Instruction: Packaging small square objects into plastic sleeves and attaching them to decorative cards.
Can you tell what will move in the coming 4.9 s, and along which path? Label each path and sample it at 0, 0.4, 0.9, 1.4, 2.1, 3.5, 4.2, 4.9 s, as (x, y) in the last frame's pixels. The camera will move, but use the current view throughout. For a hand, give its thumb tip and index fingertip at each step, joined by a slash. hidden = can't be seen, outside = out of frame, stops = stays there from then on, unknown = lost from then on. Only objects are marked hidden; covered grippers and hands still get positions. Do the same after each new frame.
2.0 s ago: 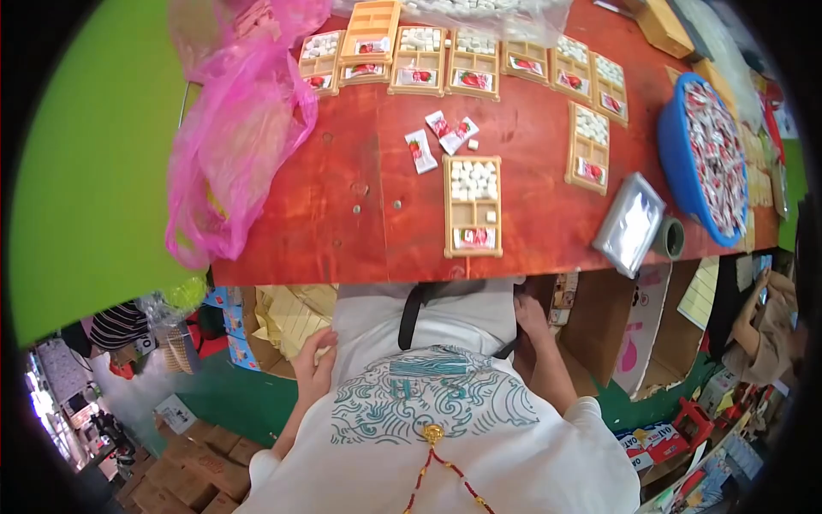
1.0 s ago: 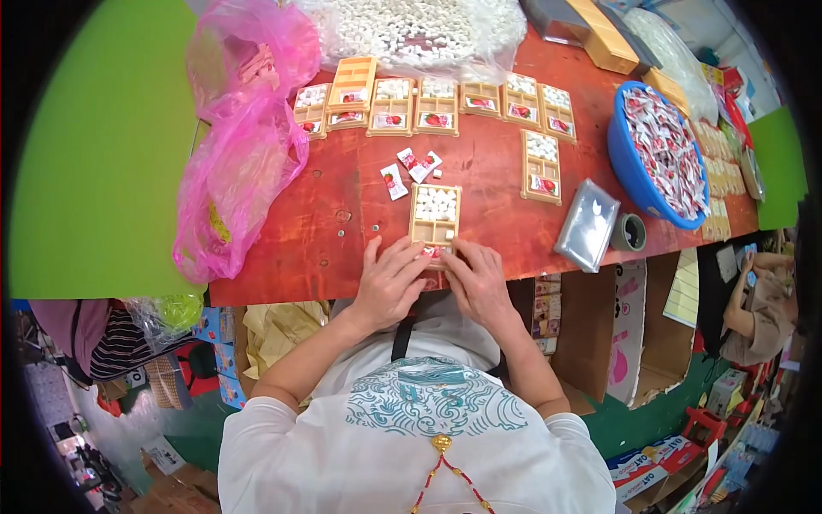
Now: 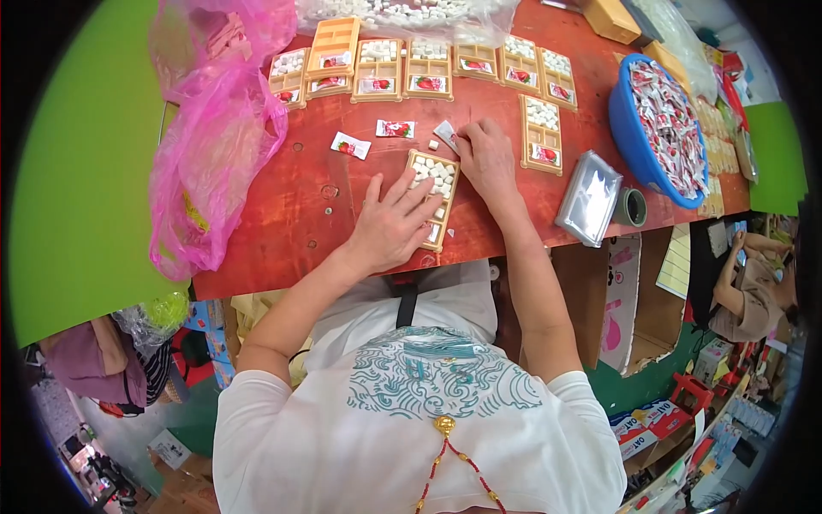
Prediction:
green cup: (629, 207) (629, 207) (629, 207) (629, 207) (629, 207) (686, 359) (656, 411) (730, 368)
left hand: (424, 226)/(435, 198) (412, 216)/(420, 189) unknown
right hand: (460, 140)/(463, 137) (449, 185)/(451, 177) (445, 186)/(448, 182) (431, 171)/(434, 166) (555, 233)/(570, 220) (633, 386)/(721, 312) (645, 478)/(649, 461) (692, 408)/(718, 324)

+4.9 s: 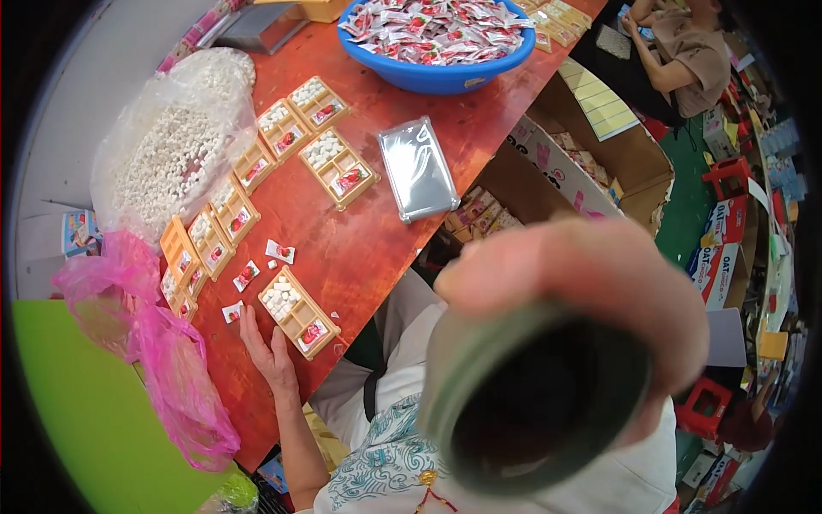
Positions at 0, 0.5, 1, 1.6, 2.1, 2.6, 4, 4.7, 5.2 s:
green cup: (537, 392) (496, 139) (484, 130) (477, 130) stops
thick stack of clear plastic sleeves: (419, 168) (419, 168) (419, 168) (421, 187) (411, 224) (375, 278) (332, 334) (360, 312) (380, 303)
left hand: (276, 330)/(251, 306) (325, 327)/(306, 301) (408, 240)/(393, 207) (402, 212)/(408, 198) (400, 248)/(390, 224) (386, 304)/(365, 242) (307, 350)/(339, 299) (352, 339)/(349, 305) (345, 322)/(334, 291)
right hand: (544, 459)/(516, 239) (479, 158)/(512, 106) (476, 146)/(512, 101) (452, 211)/(456, 171) (444, 261)/(448, 211) (422, 280)/(407, 261) (369, 287)/(348, 247) (368, 290)/(350, 242) (372, 281)/(355, 250)

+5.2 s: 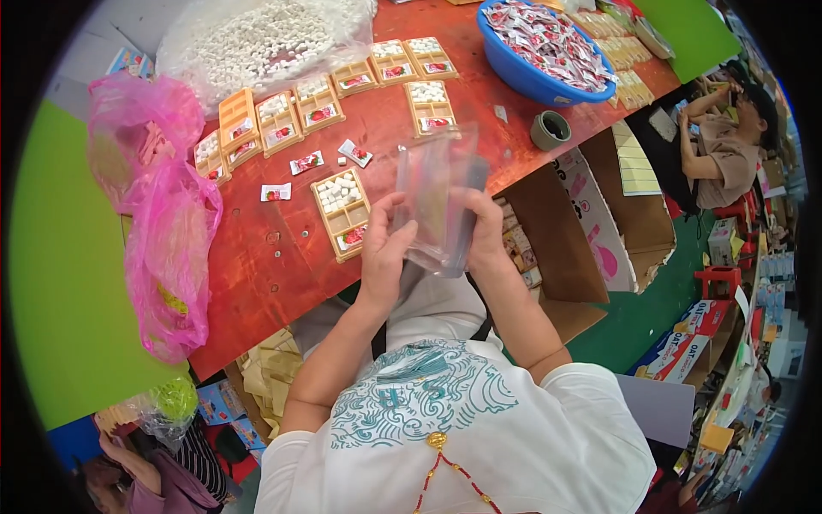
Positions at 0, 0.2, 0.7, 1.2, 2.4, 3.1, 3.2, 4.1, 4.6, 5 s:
thick stack of clear plastic sleeves: (456, 216) (450, 224) (485, 184) (441, 66) (427, 16) stops
thin stack of clear plastic sleeves: (424, 199) (411, 205) (401, 188) (381, 198) (394, 172) (422, 195) (422, 199) (423, 221) (419, 222) (429, 221)
clear plastic sleeve: hidden hidden hidden hidden hidden hidden hidden hidden (387, 227) (266, 234)
left hand: (409, 227)/(405, 199) (400, 227)/(398, 202) (381, 214)/(375, 190) (358, 221)/(353, 192) (377, 194)/(376, 166) (402, 193)/(410, 190) (409, 195)/(418, 197) (412, 213)/(418, 223) (381, 220)/(390, 226) (247, 260)/(254, 259)
right hand: (459, 193)/(441, 170) (450, 206)/(434, 165) (517, 162)/(484, 150) (470, 38)/(445, 38) (401, 122)/(388, 103) (421, 155)/(416, 122) (419, 158)/(415, 125) (419, 179)/(402, 154) (420, 182)/(399, 157) (434, 176)/(411, 149)

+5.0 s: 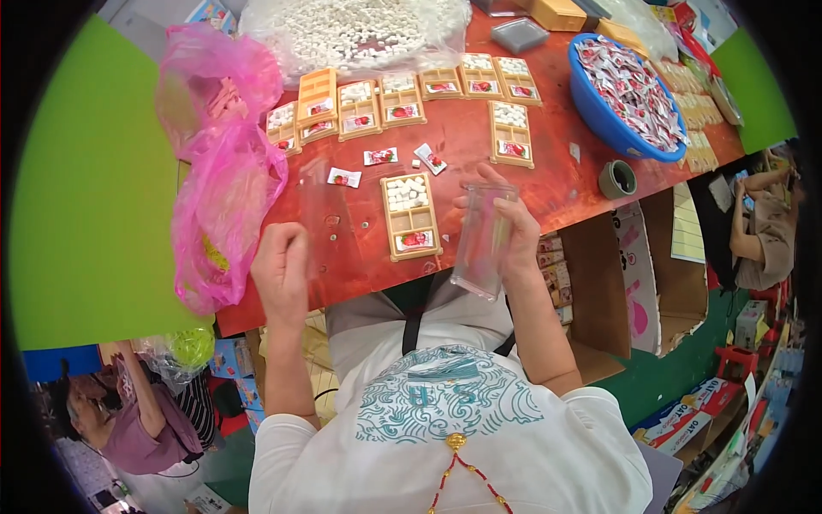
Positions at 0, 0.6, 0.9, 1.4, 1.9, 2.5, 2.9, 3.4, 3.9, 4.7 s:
thin stack of clear plastic sleeves: (484, 240) (464, 245) (459, 242) (463, 242) (455, 244) (457, 246) (453, 249) (459, 249) (465, 248) (477, 249)
clear plastic sleeve: (324, 216) (306, 229) stops
clear plastic sleeve: hidden hidden (436, 233) (305, 163) (333, 168) stops
left hand: (301, 238)/(307, 238) (456, 246)/(457, 253) (426, 235)/(431, 248) (293, 158)/(296, 164) (457, 244)/(457, 251) (460, 244)/(464, 254) (451, 241)/(454, 251) (441, 233)/(447, 242) (438, 235)/(441, 241) (450, 234)/(454, 241)
right hand: (500, 199)/(482, 166) (471, 205)/(458, 170) (468, 201)/(453, 171) (484, 196)/(460, 171) (462, 196)/(450, 170) (463, 198)/(452, 178) (463, 197)/(448, 179) (462, 208)/(452, 180) (469, 221)/(456, 175) (478, 223)/(461, 176)

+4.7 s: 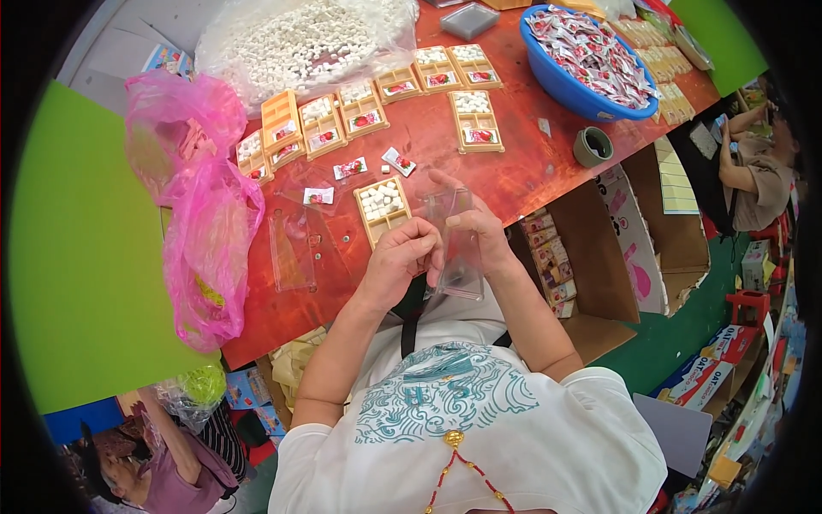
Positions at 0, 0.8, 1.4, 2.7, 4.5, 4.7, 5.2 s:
thin stack of clear plastic sleeves: (461, 244) (463, 245) (461, 249) (477, 220) (454, 223) (456, 219) (478, 212)
clear plastic sleeve: (435, 242) (435, 244) (431, 248) (347, 105) (356, 147) stops
left hand: (430, 235)/(435, 241) (431, 236)/(441, 242) (427, 223)/(435, 229) (335, 105)/(338, 94) (454, 226)/(461, 235) (455, 224)/(460, 232) (421, 174)/(426, 185)
right hand: (456, 219)/(433, 175) (462, 220)/(431, 180) (454, 226)/(429, 186) (491, 182)/(461, 157) (464, 190)/(443, 173) (465, 187)/(445, 172) (492, 181)/(471, 164)

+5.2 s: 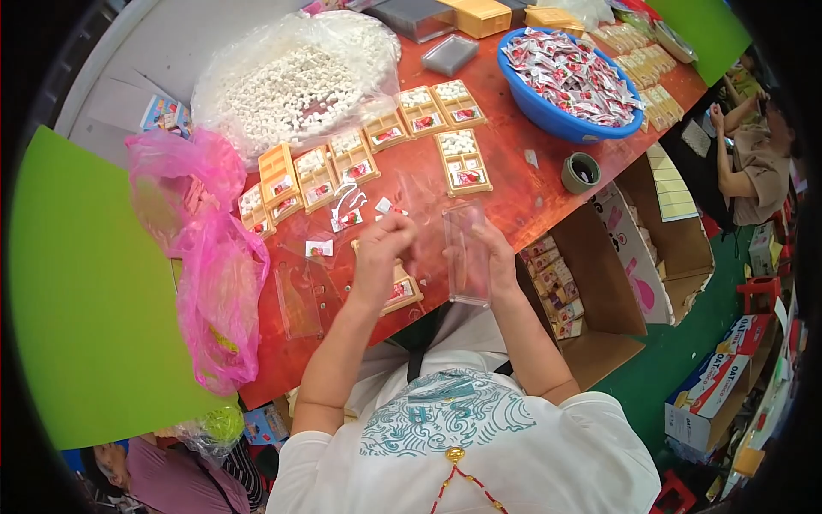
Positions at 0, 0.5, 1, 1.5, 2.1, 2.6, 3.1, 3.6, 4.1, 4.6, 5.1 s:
thin stack of clear plastic sleeves: (467, 254) (469, 241) (454, 250) (454, 253) (469, 244) (471, 238) (454, 245) (454, 252) (458, 242) (464, 239) (451, 231)
clear plastic sleeve: hidden hidden hidden hidden (403, 185) (373, 98) hidden hidden hidden hidden hidden
clear plastic sleeve: hidden hidden hidden hidden hidden hidden hidden hidden (440, 230) (374, 106) hidden
left hand: (407, 226)/(413, 236) (435, 202)/(434, 199) (455, 250)/(463, 256) (453, 252)/(461, 261) (397, 190)/(401, 199) (359, 112)/(355, 105) (458, 243)/(465, 251) (457, 248)/(465, 256) (431, 230)/(437, 238) (365, 116)/(370, 121) (455, 225)/(459, 237)
right hand: (477, 224)/(457, 207) (482, 207)/(462, 193) (461, 218)/(441, 211) (457, 224)/(440, 212) (476, 214)/(460, 197) (484, 205)/(466, 189) (461, 214)/(440, 204) (462, 217)/(448, 222) (464, 213)/(445, 196) (474, 208)/(458, 196) (461, 200)/(440, 190)

